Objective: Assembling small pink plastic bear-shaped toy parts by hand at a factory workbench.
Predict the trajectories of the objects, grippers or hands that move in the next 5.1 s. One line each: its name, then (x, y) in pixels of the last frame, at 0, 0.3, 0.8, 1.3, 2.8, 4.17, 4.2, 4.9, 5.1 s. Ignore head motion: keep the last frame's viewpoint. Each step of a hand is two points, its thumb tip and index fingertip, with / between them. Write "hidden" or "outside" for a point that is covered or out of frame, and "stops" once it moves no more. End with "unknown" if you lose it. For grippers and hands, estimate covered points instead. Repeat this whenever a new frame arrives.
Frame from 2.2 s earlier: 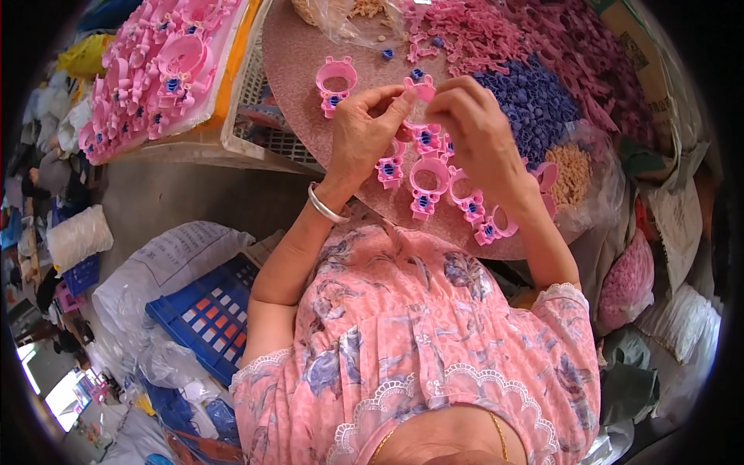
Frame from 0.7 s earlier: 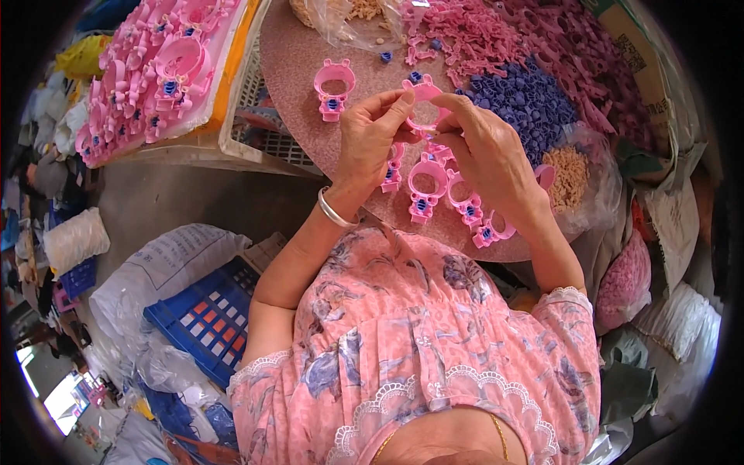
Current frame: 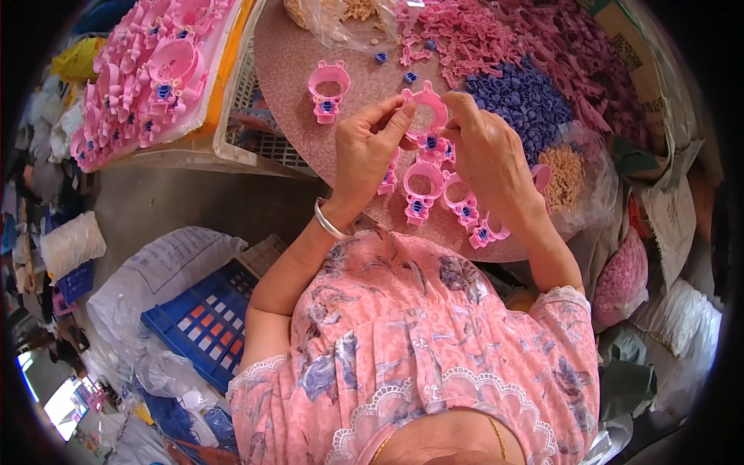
pink bear-shaped ring toy with blue insert: (425, 115) (426, 115) (417, 118) (418, 115) (416, 121) (419, 123) (419, 123) (413, 129) (402, 116)
left hand: (410, 106)/(408, 98) (413, 111)/(408, 101) (395, 110)/(400, 104) (404, 109)/(401, 97) (402, 123)/(401, 110) (396, 111)/(401, 111) (398, 112)/(403, 110) (395, 116)/(397, 111) (379, 100)/(381, 98)
right hand: (452, 129)/(449, 103) (450, 132)/(453, 105) (448, 134)/(460, 105) (434, 134)/(450, 109) (442, 152)/(439, 144) (442, 147)/(445, 137) (442, 147)/(445, 138) (424, 147)/(431, 131) (498, 124)/(494, 120)

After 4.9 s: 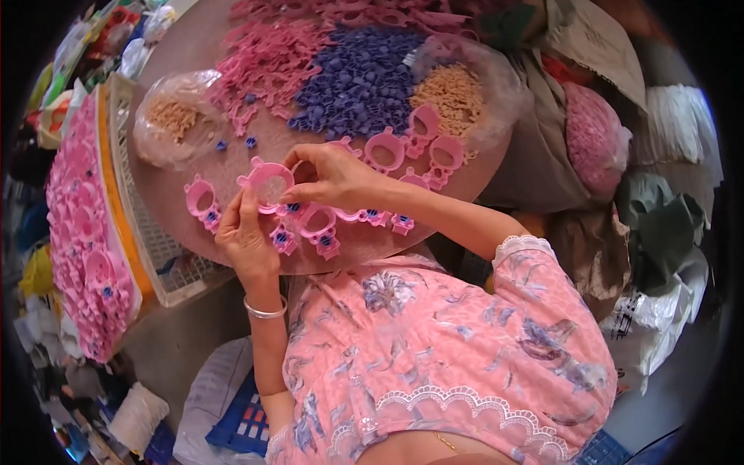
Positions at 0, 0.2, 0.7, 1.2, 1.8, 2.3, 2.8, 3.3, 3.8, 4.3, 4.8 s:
pink bear-shaped ring toy with blue insert: (272, 187) (260, 181) (229, 197) (215, 190) (216, 189) (227, 181) (230, 180) (237, 180) (233, 187) (229, 178) (232, 184)
left hand: (247, 192)/(250, 184) (232, 187)/(235, 182) (204, 210)/(207, 202) (193, 201)/(199, 192) (199, 203)/(204, 195) (216, 195)/(214, 184) (218, 199)/(216, 187) (228, 201)/(223, 190) (215, 202)/(217, 190) (246, 208)/(214, 204) (237, 202)/(237, 190)
right hand: (292, 193)/(291, 173) (341, 115)/(337, 113) (246, 110)/(238, 112) (239, 113)/(234, 103) (247, 136)/(237, 133) (250, 190)/(240, 182) (259, 194)/(258, 181) (268, 192)/(266, 183) (262, 164)/(262, 158) (268, 186)/(261, 168) (269, 197)/(264, 182)

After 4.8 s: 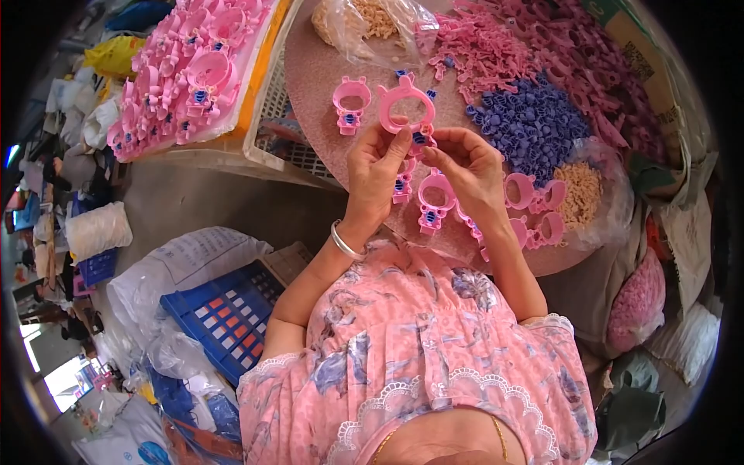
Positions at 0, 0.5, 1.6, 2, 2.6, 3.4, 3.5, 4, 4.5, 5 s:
pink bear-shaped ring toy with blue insert: (408, 113) (405, 114) (400, 124) (404, 112) (354, 90) (362, 77) (365, 77) (384, 82) (387, 87) (394, 83)
small pink plastic limb piece: hidden hidden (405, 80) (405, 80) (405, 80) (397, 97) (395, 100) (404, 110) stops
left hand: (406, 130)/(407, 121) (384, 128)/(398, 118) (389, 139)/(398, 131) (415, 153)/(397, 120) (353, 107)/(347, 98) (353, 97)/(347, 81) (356, 97)/(350, 81) (363, 102)/(359, 84) (371, 111)/(363, 92) (379, 114)/(368, 92)
right hand: (429, 149)/(430, 134) (427, 149)/(431, 130) (440, 145)/(441, 127) (435, 140)/(430, 132) (406, 127)/(388, 113) (408, 103)/(405, 92) (404, 105)/(402, 93) (415, 109)/(413, 102) (419, 109)/(418, 101) (423, 109)/(420, 99)

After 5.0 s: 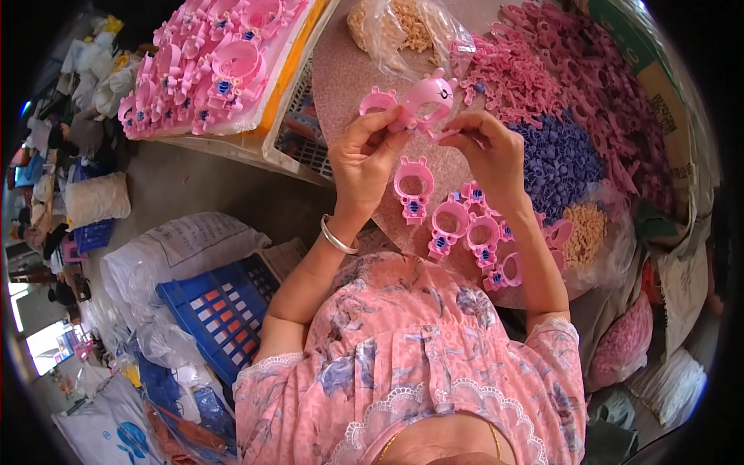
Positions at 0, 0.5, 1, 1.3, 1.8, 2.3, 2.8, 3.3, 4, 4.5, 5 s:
pink bear-shaped ring toy with blue insert: (427, 105) (437, 115) (411, 113) (414, 109) (421, 109) (438, 111) (438, 115) (438, 134) (373, 32) hidden hidden
small pink plastic limb piece: hidden hidden hidden hidden (460, 107) (446, 129) (447, 129) hidden hidden hidden hidden
left hand: (407, 134)/(400, 110) (412, 140)/(408, 118) (392, 134)/(387, 114) (396, 127)/(391, 111) (404, 127)/(401, 112) (414, 131)/(412, 112) (418, 138)/(416, 119) (430, 145)/(431, 132) (345, 58)/(344, 39) outside outside
right hand: (451, 135)/(450, 125) (454, 144)/(451, 132) (450, 117)/(453, 104) (465, 96)/(475, 91) (455, 111)/(456, 96) (437, 134)/(445, 120) (437, 134)/(449, 123) (438, 99)/(477, 55) (526, 148)/(557, 76) (572, 161)/(586, 129) (577, 169)/(594, 150)

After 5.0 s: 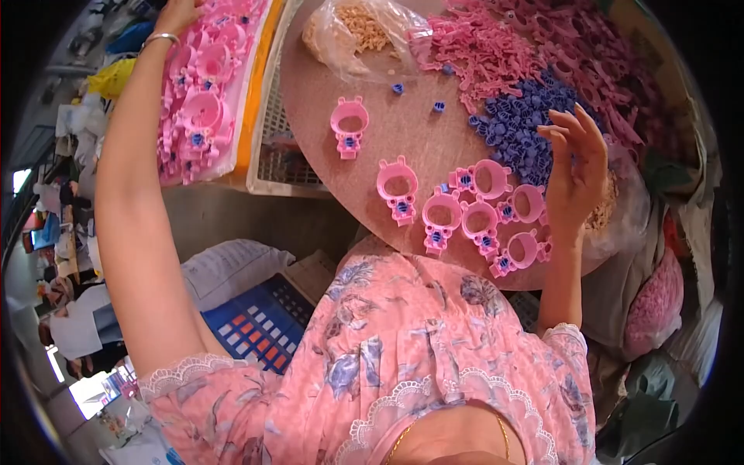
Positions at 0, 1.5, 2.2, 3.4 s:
pink bear-shaped ring toy with blue insert: (350, 126) (350, 126) (366, 126) (427, 142)
left hand: (187, 20)/(181, 17) (348, 158)/(312, 129) (371, 156)/(335, 125) (420, 180)/(395, 146)
right hand: (555, 132)/(569, 106) (568, 172)/(572, 171) (554, 158)/(559, 151) (423, 170)/(437, 169)

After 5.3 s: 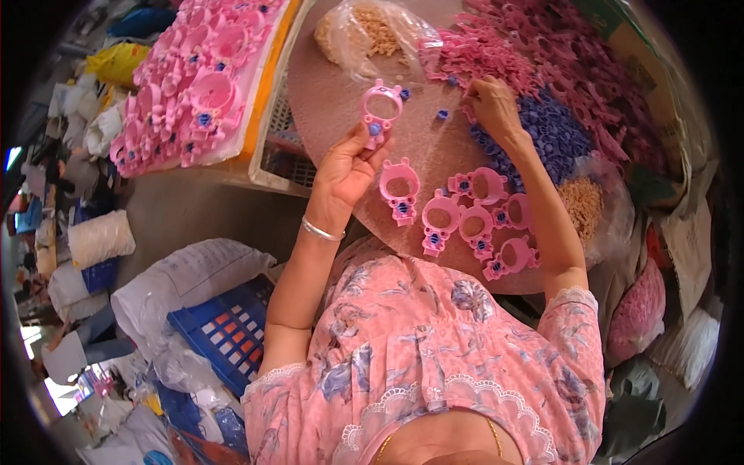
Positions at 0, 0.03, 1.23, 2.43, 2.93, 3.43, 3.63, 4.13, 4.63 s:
pink bear-shaped ring toy with blue insert: (380, 112) (378, 111) (389, 110) (365, 113) (385, 112) (395, 124) (386, 113) (395, 121) (402, 126)
small pink plastic limb piece: (470, 110) (468, 112) (411, 138) hidden hidden hidden hidden hidden hidden
left hand: (359, 128)/(366, 123) (358, 128)/(366, 123) (367, 132)/(377, 119) (348, 131)/(353, 126) (372, 135)/(376, 122) (383, 145)/(380, 126) (377, 137)/(376, 119) (374, 139)/(382, 124) (391, 147)/(389, 130)
right hand: (466, 97)/(470, 91) (466, 94)/(470, 90) (413, 138)/(410, 135) (459, 72)/(461, 70) (396, 129)/(398, 122) (404, 125)/(401, 116) (405, 122)/(402, 111) (409, 139)/(410, 125) (411, 140)/(421, 131)

